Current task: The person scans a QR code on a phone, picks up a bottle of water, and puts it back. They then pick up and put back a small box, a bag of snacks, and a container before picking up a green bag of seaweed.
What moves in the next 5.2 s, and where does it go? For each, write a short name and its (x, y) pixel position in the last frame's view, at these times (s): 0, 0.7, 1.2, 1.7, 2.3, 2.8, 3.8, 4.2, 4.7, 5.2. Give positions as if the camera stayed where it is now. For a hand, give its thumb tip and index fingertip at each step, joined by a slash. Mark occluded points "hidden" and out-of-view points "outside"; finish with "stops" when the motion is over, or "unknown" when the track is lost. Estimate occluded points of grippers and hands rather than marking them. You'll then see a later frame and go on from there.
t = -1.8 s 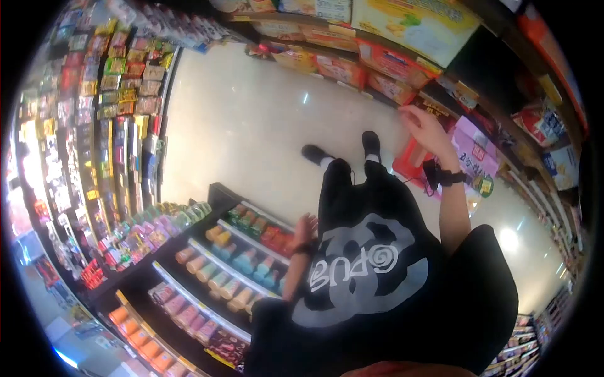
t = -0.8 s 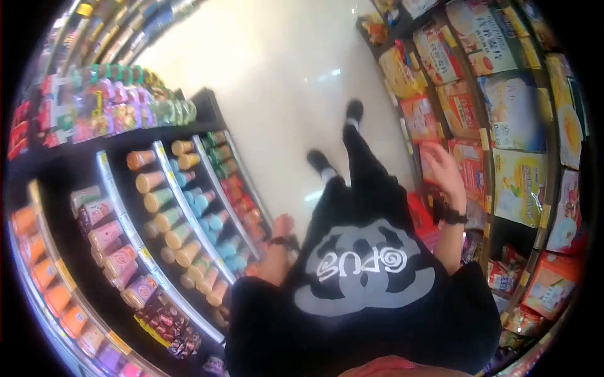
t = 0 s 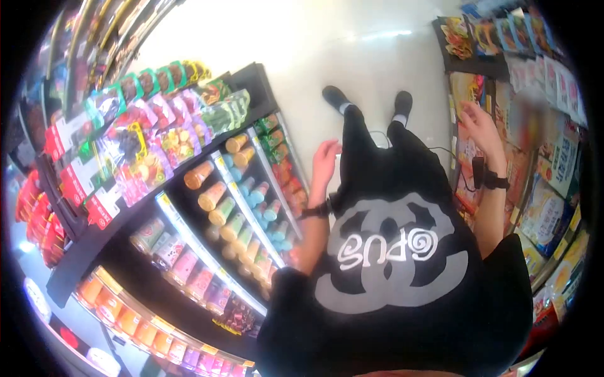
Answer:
left hand: (333, 145)/(335, 140) (243, 99)/(245, 96) outside outside outside unknown
right hand: (462, 114)/(459, 103) outside outside unknown

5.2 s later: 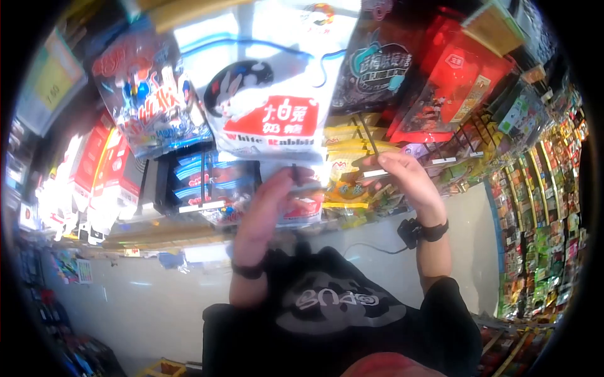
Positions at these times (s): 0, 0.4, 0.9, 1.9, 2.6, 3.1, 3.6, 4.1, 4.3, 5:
small price tag holder: (376, 173) (378, 176) (381, 180) (383, 181) (388, 182) (383, 182) (385, 183) (383, 185) (381, 184) (384, 163)
left hand: (284, 174)/(302, 169) (288, 176)/(306, 170) (288, 177)/(309, 174) (301, 173)/(312, 173) (295, 171)/(314, 173) (296, 171)/(314, 173) (295, 174)/(313, 174) (305, 178)/(318, 180) (301, 177)/(313, 180) (305, 178)/(311, 171)
right hand: (381, 158)/(364, 164) (400, 160)/(371, 158) (398, 162)/(378, 155) (398, 162)/(385, 153) (402, 159)/(389, 151) (402, 162)/(389, 152) (405, 163)/(391, 154) (406, 164)/(391, 157) (404, 164)/(389, 159) (389, 324)/(389, 323)

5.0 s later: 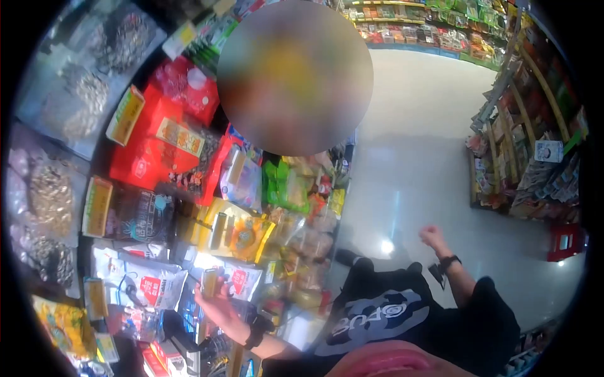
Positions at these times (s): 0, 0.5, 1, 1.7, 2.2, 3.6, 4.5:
left hand: (195, 288)/(202, 279) (234, 290)/(236, 291) (338, 266)/(336, 264) (372, 194)/(370, 195) (452, 182)/(449, 183) (576, 237)/(575, 240) unknown
right hand: (419, 234)/(420, 232) (460, 268)/(459, 266) (467, 261)/(465, 260) (462, 263)/(459, 262) (444, 316)/(443, 313) unknown

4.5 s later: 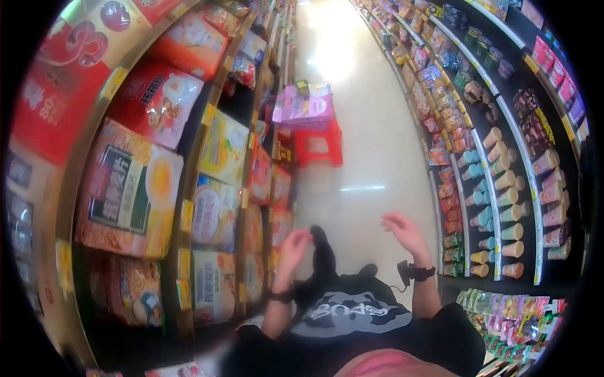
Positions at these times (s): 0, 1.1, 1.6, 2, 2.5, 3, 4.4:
green cup with yellow label: (303, 89) (303, 89) (303, 89) (303, 89) (301, 87) (302, 86) (381, 43)
left hand: (306, 237)/(307, 232) (328, 114)/(329, 114) (357, 92)/(357, 93) (323, 77)/(318, 76) (309, 82)/(297, 79) (310, 79)/(295, 74) (383, 40)/(383, 36)
right hand: (387, 223)/(383, 218) (373, 104)/(369, 102) (396, 84)/(393, 85) (378, 55)/(376, 56) (345, 38)/(343, 40) (344, 38)/(341, 40) (388, 29)/(390, 26)

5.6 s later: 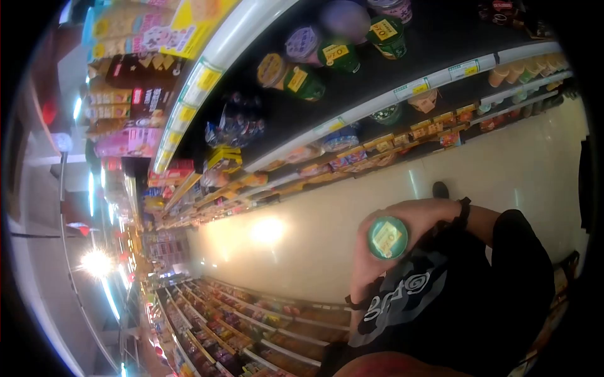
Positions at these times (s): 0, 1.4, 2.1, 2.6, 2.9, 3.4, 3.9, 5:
green cup with yellow label: (387, 238) (330, 106) (335, 104) (338, 103) (340, 103) (338, 105) hidden (271, 81)
green cup with yellow label: (387, 37) hidden hidden hidden hidden hidden hidden (363, 34)
left hand: (402, 253)/(376, 216) (335, 125)/(310, 97) (333, 117)/(322, 102) (336, 115)/(322, 99) (337, 112)/(322, 98) (339, 113)/(322, 96) (328, 116)/(315, 119) (277, 128)/(269, 136)
right hand: (402, 258)/(368, 230) (331, 122)/(324, 85) (333, 107)/(334, 79) (335, 106)/(336, 77) (336, 105)/(334, 76) (335, 107)/(335, 77) (368, 81)/(372, 66) (338, 47)/(351, 15)

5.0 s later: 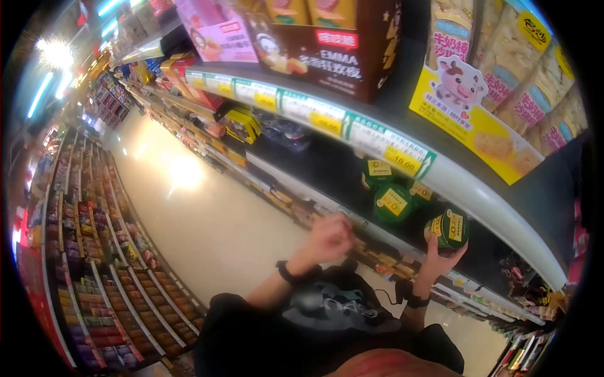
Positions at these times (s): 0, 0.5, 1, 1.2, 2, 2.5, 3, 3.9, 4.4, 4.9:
green cup with yellow label: (447, 231) (271, 277) (206, 311) (195, 320) (151, 284) (152, 254) (188, 238) (330, 169) (270, 176) hidden
left hand: (351, 234)/(343, 236) (270, 296)/(263, 263) (218, 325)/(205, 299) (208, 332)/(193, 308) (159, 291)/(149, 277) (154, 264)/(153, 246) (189, 254)/(193, 232) (311, 187)/(312, 162) (236, 224)/(241, 205) (158, 231)/(164, 225)
right hand: (436, 234)/(464, 231) (273, 300)/(280, 260) (214, 326)/(199, 298) (202, 333)/(186, 309) (155, 285)/(145, 275) (152, 263)/(149, 246) (179, 255)/(188, 228) (321, 191)/(338, 176) (270, 188)/(274, 177) (148, 187)/(148, 179)

